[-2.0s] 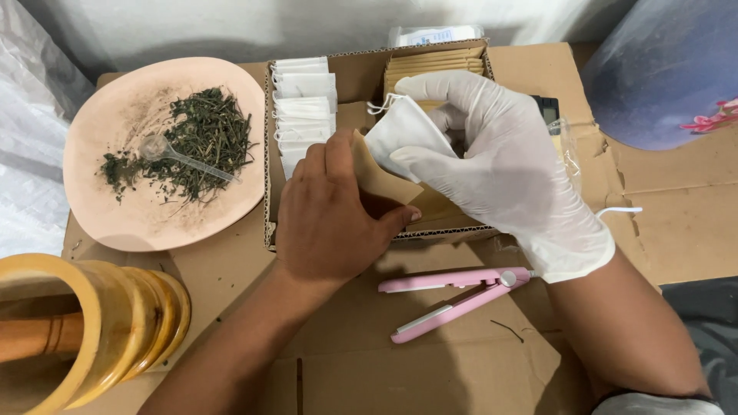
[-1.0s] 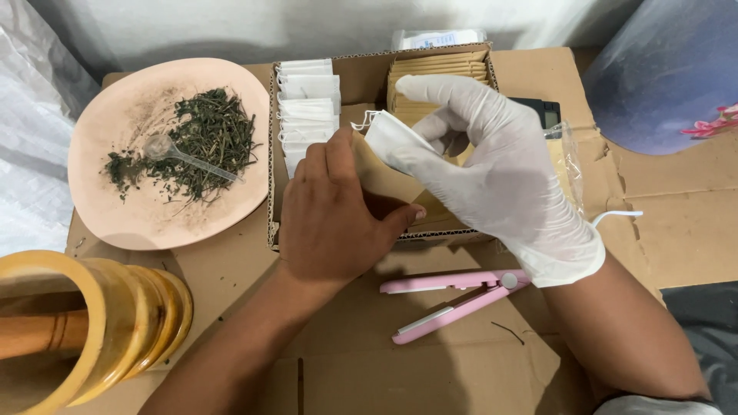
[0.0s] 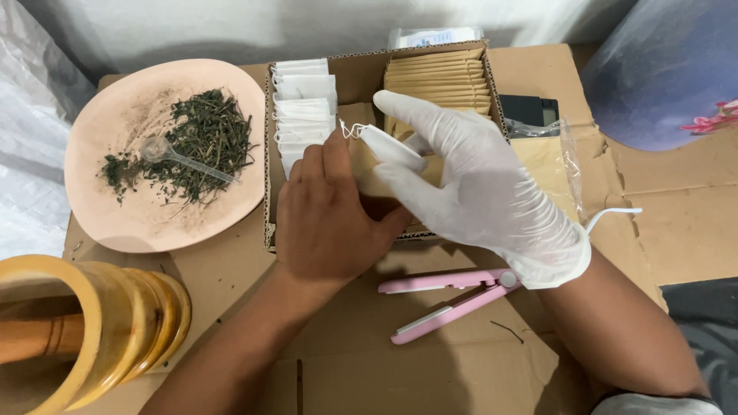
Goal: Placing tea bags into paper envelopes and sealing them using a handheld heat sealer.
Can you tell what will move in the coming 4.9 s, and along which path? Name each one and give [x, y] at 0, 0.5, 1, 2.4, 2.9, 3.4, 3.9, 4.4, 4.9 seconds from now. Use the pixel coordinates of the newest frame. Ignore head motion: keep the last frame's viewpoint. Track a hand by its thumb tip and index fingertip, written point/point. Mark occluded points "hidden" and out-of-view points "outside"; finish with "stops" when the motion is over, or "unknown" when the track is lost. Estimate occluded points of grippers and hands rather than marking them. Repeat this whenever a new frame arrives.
white drawstring tea bag: [390, 148] [389, 152] [380, 154] [373, 128] [371, 131] [370, 132] [375, 141] [372, 139] hidden
right hand: [379, 160]/[377, 96] [385, 185]/[383, 77] [392, 168]/[385, 76] [379, 177]/[378, 78] [382, 175]/[371, 89] [376, 168]/[377, 75] [381, 162]/[371, 94] [388, 163]/[379, 88] [380, 157]/[363, 127]

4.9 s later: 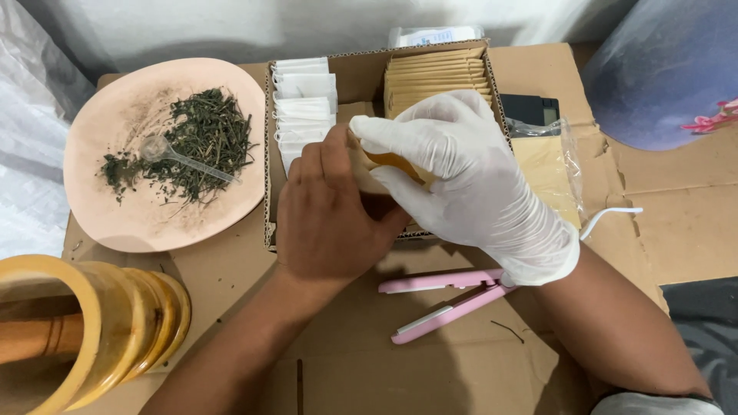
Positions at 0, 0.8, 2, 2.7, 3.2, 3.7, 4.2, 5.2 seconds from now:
brown paper envelope: [375, 173] [369, 171] [382, 173] [393, 174] [392, 183] [385, 183] [387, 191] [386, 180]
left hand: [418, 192]/[337, 128] [396, 190]/[334, 133] [372, 189]/[380, 168] [381, 190]/[386, 170] [390, 189]/[399, 172] [380, 179]/[370, 172] [368, 172]/[340, 177] [370, 173]/[363, 165]
right hand: [380, 157]/[363, 127] [381, 179]/[356, 103] [395, 155]/[379, 100] [410, 161]/[406, 75] [414, 167]/[417, 94] [402, 174]/[397, 116] [403, 165]/[401, 129] [405, 156]/[405, 151]

